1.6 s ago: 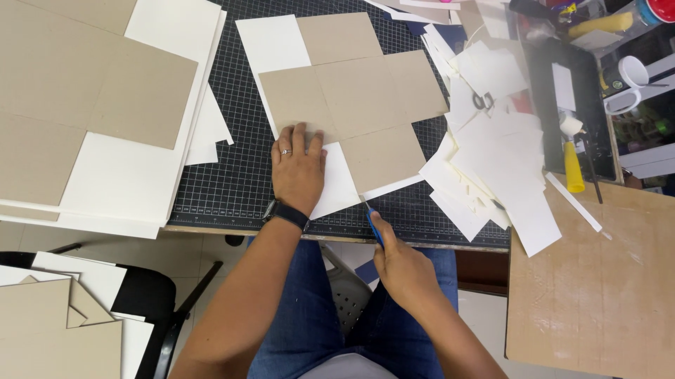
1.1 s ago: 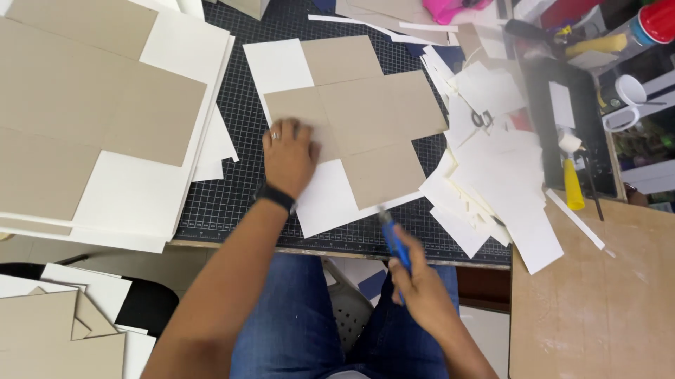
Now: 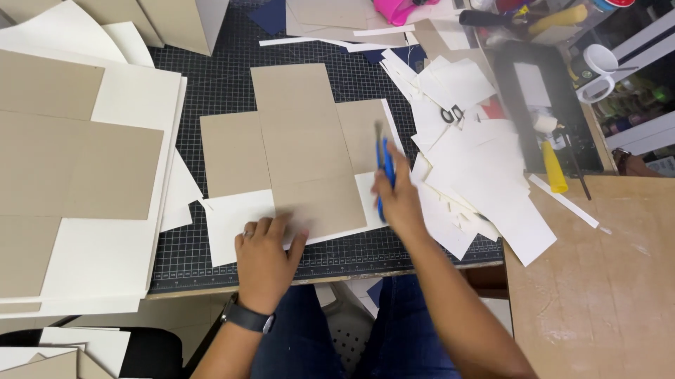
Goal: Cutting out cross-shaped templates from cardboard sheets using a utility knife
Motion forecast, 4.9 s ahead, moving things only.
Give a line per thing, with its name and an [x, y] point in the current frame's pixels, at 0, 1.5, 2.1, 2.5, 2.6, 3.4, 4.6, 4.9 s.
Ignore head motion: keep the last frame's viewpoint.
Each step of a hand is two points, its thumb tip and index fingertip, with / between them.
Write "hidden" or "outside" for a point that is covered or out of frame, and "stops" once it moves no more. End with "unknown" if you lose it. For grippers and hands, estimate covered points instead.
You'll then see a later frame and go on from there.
blue utility knife: [384, 168] [369, 219] [382, 262] [402, 257] [409, 249] [440, 207] [386, 132] [388, 143]
cross-shaped cardboard template: [304, 145] [302, 144] [303, 144] [304, 146] [303, 146] [289, 156] [283, 157] [284, 158]
white square offcut: hidden hidden [389, 201] [389, 201] [392, 202] [414, 202] stops
left hand: [305, 232]/[291, 214] [349, 212]/[343, 192] [350, 211]/[343, 193] [355, 209]/[362, 196] [359, 209]/[362, 200] [345, 165]/[351, 151] [368, 145]/[362, 135] [368, 145]/[362, 135]
right hand: [379, 172]/[388, 146] [373, 241]/[369, 218] [384, 288]/[380, 257] [401, 278]/[403, 242] [404, 271]/[405, 237] [434, 227]/[438, 191] [386, 148]/[383, 127] [389, 160]/[384, 139]

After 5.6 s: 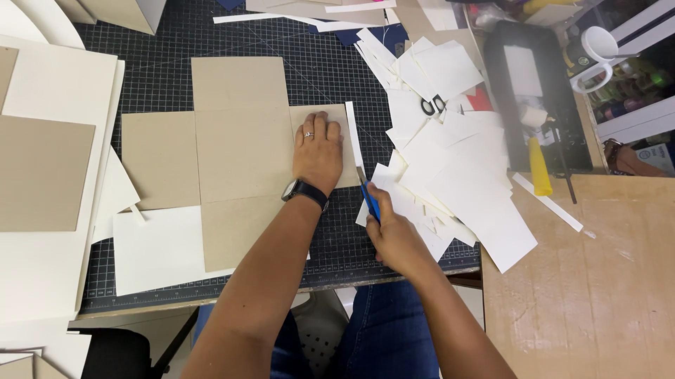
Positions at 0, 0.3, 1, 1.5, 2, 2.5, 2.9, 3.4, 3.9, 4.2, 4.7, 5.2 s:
blue utility knife: [370, 199] [375, 217] [382, 227] [360, 246] [288, 227] [285, 225] [285, 218] [298, 239] [309, 259] [317, 270] [332, 296] [294, 300]
cross-shaped cardboard template: [245, 154] [245, 154] [246, 160] [268, 144] [273, 134] [272, 135] [274, 135] [274, 135] [274, 134] [274, 132] [270, 140] [270, 140]
white square offcut: hidden hidden hidden hidden hidden hidden hidden hidden hidden hidden [265, 237] [240, 244]
left hand: [341, 138]/[334, 129] [341, 138]/[333, 129] [268, 231]/[259, 215] [322, 246]/[316, 222] [259, 201]/[253, 184] [259, 202]/[252, 185] [260, 201]/[252, 184] [260, 201]/[251, 184] [260, 200]/[252, 184] [260, 201]/[252, 184] [241, 219]/[230, 199] [245, 257]/[208, 211]
right hand: [370, 218]/[368, 191] [373, 239]/[371, 210] [376, 245]/[381, 211] [356, 268]/[366, 230] [291, 248]/[285, 211] [289, 247]/[282, 211] [293, 238]/[285, 206] [306, 260]/[298, 228] [317, 282]/[308, 248] [326, 297]/[316, 260] [333, 315]/[326, 271] [292, 323]/[295, 277]

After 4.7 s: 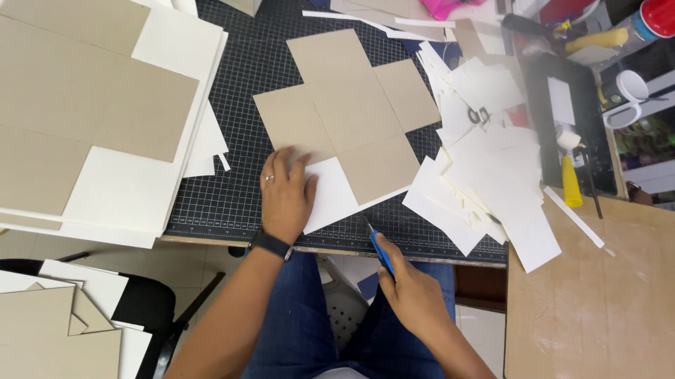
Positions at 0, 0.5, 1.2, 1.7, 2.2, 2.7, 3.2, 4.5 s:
blue utility knife: [382, 253] [349, 250] [373, 249] [523, 230] [431, 197] [433, 206] [424, 175] [377, 147]
cross-shaped cardboard template: [354, 109] [354, 109] [354, 109] [356, 103] [354, 118] [340, 122] [284, 155] [270, 156]
white square offcut: [328, 194] [302, 198] [330, 235] [469, 195] stops
left hand: [315, 172]/[308, 154] [305, 211]/[284, 162] [312, 231]/[306, 236] [309, 125]/[280, 74] [301, 135]/[270, 103] [278, 136]/[269, 136] [246, 197]/[237, 190] [361, 152]/[356, 137]
right hand: [381, 269]/[379, 230] [346, 269]/[351, 231] [346, 254]/[360, 247] [493, 223]/[508, 233] [409, 196]/[418, 198] [412, 199]/[421, 200] [404, 179]/[417, 175] [378, 164]/[379, 140]

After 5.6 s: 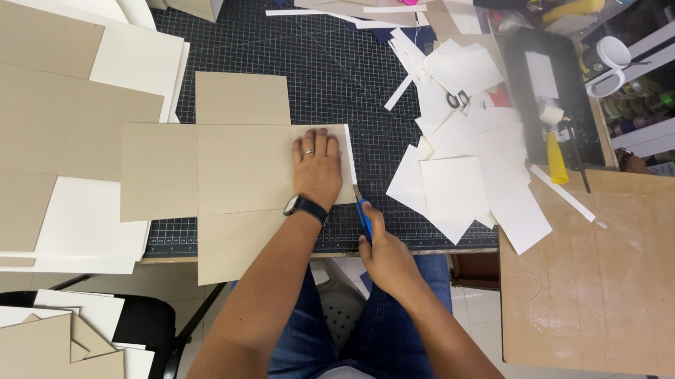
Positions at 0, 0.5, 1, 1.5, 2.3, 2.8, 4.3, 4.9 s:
blue utility knife: [364, 216] [367, 238] [388, 216] [403, 212] [405, 206] [418, 179] [339, 148] [338, 182]
cross-shaped cardboard template: [246, 169] [245, 170] [243, 165] [255, 174] [226, 202] hidden [284, 220] [286, 225]
left hand: [338, 154]/[332, 141] [337, 152]/[331, 139] [257, 150]/[243, 130] [155, 183]/[119, 170] [113, 251]/[113, 251] unknown
right hand: [364, 242]/[364, 212] [365, 262]/[367, 226] [378, 238]/[389, 199] [396, 226]/[404, 192] [396, 218]/[404, 181] [407, 191]/[423, 161] [337, 164]/[339, 144] [336, 203]/[337, 178]

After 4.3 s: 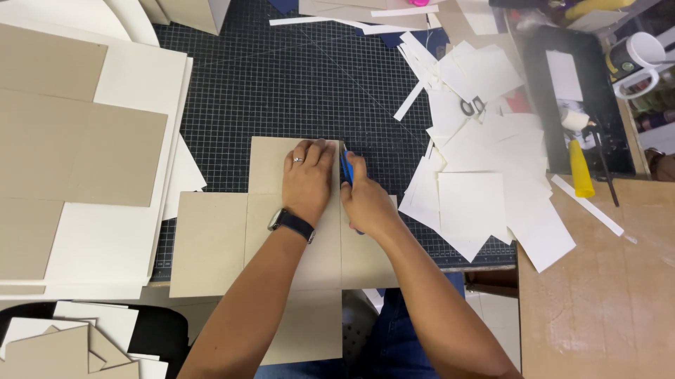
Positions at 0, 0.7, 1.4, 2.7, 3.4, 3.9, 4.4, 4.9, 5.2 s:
blue utility knife: [347, 168] [347, 205] [359, 177] [359, 189] [349, 184] [354, 198] [385, 164] [371, 155] [394, 144]
cross-shaped cardboard template: [293, 241] [295, 245] [294, 242] [293, 242] [291, 242] [292, 242] [293, 242] [300, 262] [303, 264]
left hand: [330, 162]/[331, 149] [328, 164]/[331, 151] [324, 163]/[330, 153] [326, 164]/[330, 153] [326, 164]/[330, 154] [326, 165]/[331, 154] [278, 163]/[261, 143] [277, 163]/[262, 146] [272, 163]/[256, 144]
right hand: [345, 186]/[347, 164] [345, 229]/[346, 201] [356, 195]/[360, 167] [354, 205]/[357, 178] [345, 202]/[345, 177] [354, 216]/[353, 188] [367, 179]/[386, 152] [351, 173]/[367, 151] [358, 173]/[380, 145]

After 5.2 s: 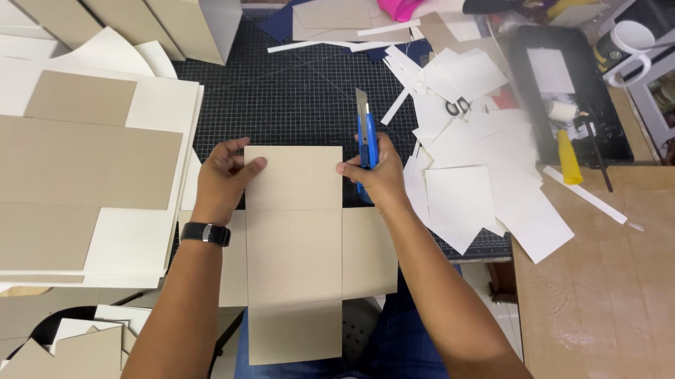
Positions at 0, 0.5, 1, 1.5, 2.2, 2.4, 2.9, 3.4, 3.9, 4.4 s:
blue utility knife: [367, 140] [359, 151] [330, 162] [343, 177] [315, 176] [301, 177] [215, 228] [243, 236] [289, 250] [322, 256]
cross-shaped cardboard template: [294, 255] [278, 269] [262, 300] [261, 298] [250, 305] [230, 310] outside outside outside outside
left hand: [260, 163]/[247, 148] [219, 172]/[214, 162] [180, 196]/[162, 186] [107, 346]/[124, 310] [221, 323]/[204, 348] [185, 360]/[196, 327] outside outside [32, 351]/[23, 335] [85, 270]/[89, 259]
right hand: [336, 167]/[356, 142] [329, 178]/[345, 150] [293, 206]/[316, 165] [297, 203]/[326, 171] [274, 218]/[281, 168] [255, 226]/[270, 172] [185, 257]/[201, 223] [217, 258]/[228, 232] [263, 269]/[274, 245] [297, 271]/[306, 248]

